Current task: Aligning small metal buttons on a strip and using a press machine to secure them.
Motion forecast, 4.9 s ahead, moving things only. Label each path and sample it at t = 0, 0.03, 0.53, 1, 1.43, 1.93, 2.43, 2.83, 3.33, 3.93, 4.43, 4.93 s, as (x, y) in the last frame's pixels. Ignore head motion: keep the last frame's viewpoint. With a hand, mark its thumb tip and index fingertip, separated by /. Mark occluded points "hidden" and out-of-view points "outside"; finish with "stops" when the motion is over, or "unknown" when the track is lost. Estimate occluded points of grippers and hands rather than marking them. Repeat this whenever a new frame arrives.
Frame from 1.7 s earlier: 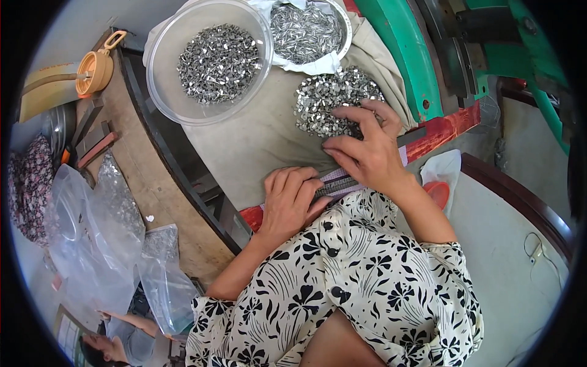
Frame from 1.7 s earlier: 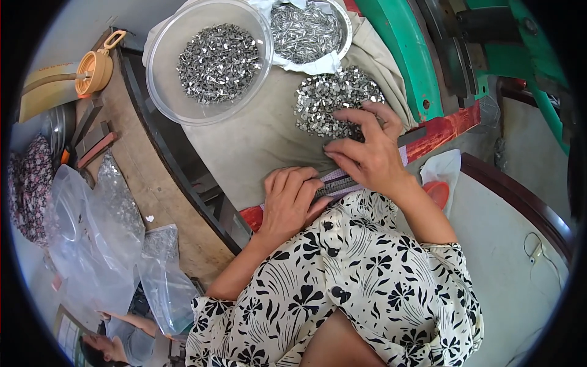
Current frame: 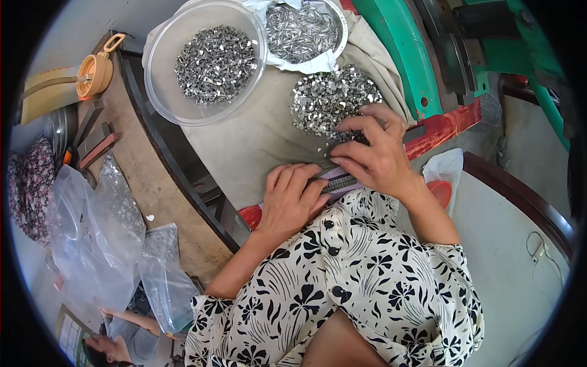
right hand: (343, 158)/(342, 153) (340, 160)/(338, 154) (337, 176)/(341, 171) (328, 153)/(331, 147) (336, 165)/(337, 159) (337, 151)/(337, 144) (342, 163)/(346, 158) (349, 164)/(348, 156) (333, 148)/(336, 142) (345, 187)/(343, 181) (354, 182)/(353, 174) (348, 184)/(348, 180)

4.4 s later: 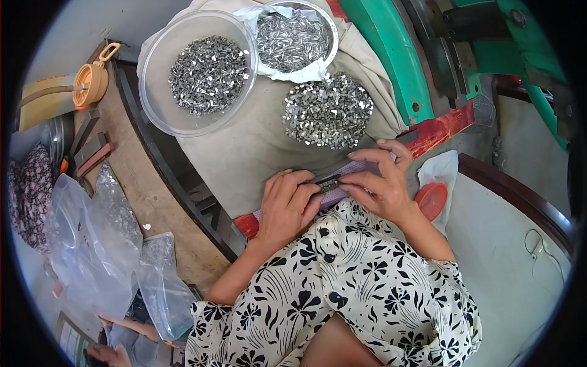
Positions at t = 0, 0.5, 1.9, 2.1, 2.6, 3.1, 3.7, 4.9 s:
dark slotted metal strip: (321, 186) (325, 184) (317, 190) (320, 188) (321, 189) (307, 194) (311, 192) (314, 176)
left hand: (317, 199)/(313, 189) (322, 197)/(319, 184) (319, 200)/(313, 184) (321, 201)/(316, 188) (320, 204)/(313, 187) (280, 216)/(271, 201) (284, 218)/(288, 198) (286, 196)/(281, 179)
right hand: (347, 189)/(346, 180) (342, 191)/(341, 186) (337, 157)/(334, 153) (336, 155)/(338, 149) (347, 192)/(347, 184) (345, 193)/(344, 186) (343, 195)/(341, 176) (347, 174)/(347, 160)

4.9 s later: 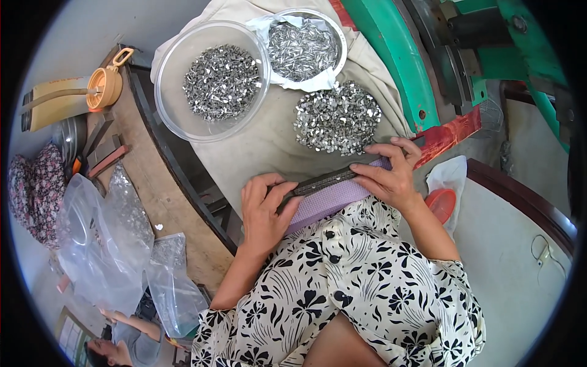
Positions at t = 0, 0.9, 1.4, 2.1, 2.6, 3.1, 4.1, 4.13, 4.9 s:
dark slotted metal strip: (324, 182) (326, 181) (326, 180) (315, 187) (327, 184) (328, 184) (306, 193) (307, 193) (328, 185)
right hand: (356, 180)/(356, 166) (354, 187)/(358, 163) (353, 183)/(356, 166) (327, 199)/(322, 193) (322, 162)/(318, 157) (326, 158)/(315, 155) (316, 197)/(315, 194) (316, 197)/(314, 194) (358, 187)/(362, 169)

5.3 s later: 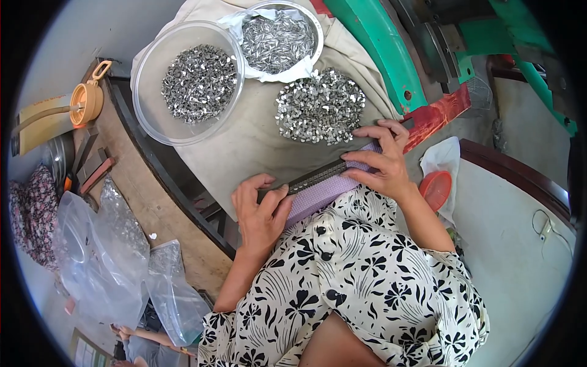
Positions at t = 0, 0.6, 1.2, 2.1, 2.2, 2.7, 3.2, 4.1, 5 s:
bunch of thin metal pins: hidden hidden hidden hidden hidden hidden (289, 37) (313, 24) (312, 26)
right hand: (346, 175)/(348, 155) (347, 176)/(347, 158) (346, 176)/(347, 159) (274, 58)/(263, 54) (273, 58)/(266, 55) (276, 67)/(275, 60) (291, 41)/(290, 40) (307, 16)/(296, 23) (318, 9)/(311, 20)

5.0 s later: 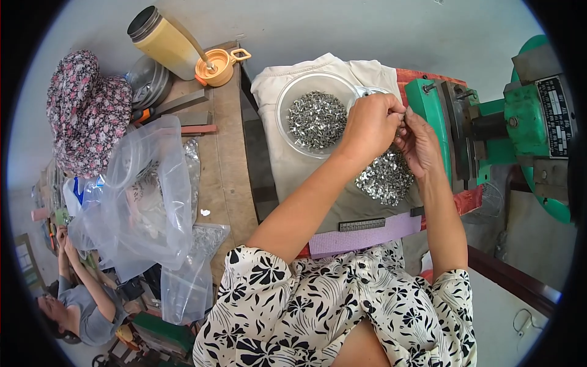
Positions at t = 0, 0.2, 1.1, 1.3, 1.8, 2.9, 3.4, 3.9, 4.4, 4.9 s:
dark slotted metal strip: (361, 225) (361, 225) (361, 225) (358, 227) (352, 230) (348, 231) (335, 231) stops
left hand: (398, 116)/(399, 110) (395, 116)/(392, 111) (344, 219)/(345, 210) (335, 239)/(335, 223) (325, 240)/(327, 225) (329, 240)/(325, 226) stops
right hand: (409, 109)/(401, 115) (403, 109)/(400, 115) (372, 200)/(373, 197) (359, 214)/(361, 207) (361, 214)/(364, 208) (352, 223)/(353, 217) (337, 229)/(338, 222) (336, 230)/(339, 223) (339, 230)/(341, 222) (344, 230)/(344, 222)

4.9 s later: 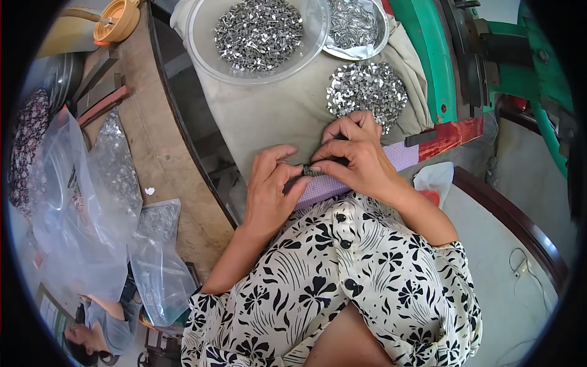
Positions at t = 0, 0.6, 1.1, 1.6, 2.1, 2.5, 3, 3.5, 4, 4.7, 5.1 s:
dark slotted metal strip: (314, 171) (319, 169) (323, 168) (327, 168) (329, 168) (330, 168) (332, 167) stops
right hand: (320, 169)/(320, 160) (326, 169)/(327, 158) (332, 169)/(335, 157) unknown

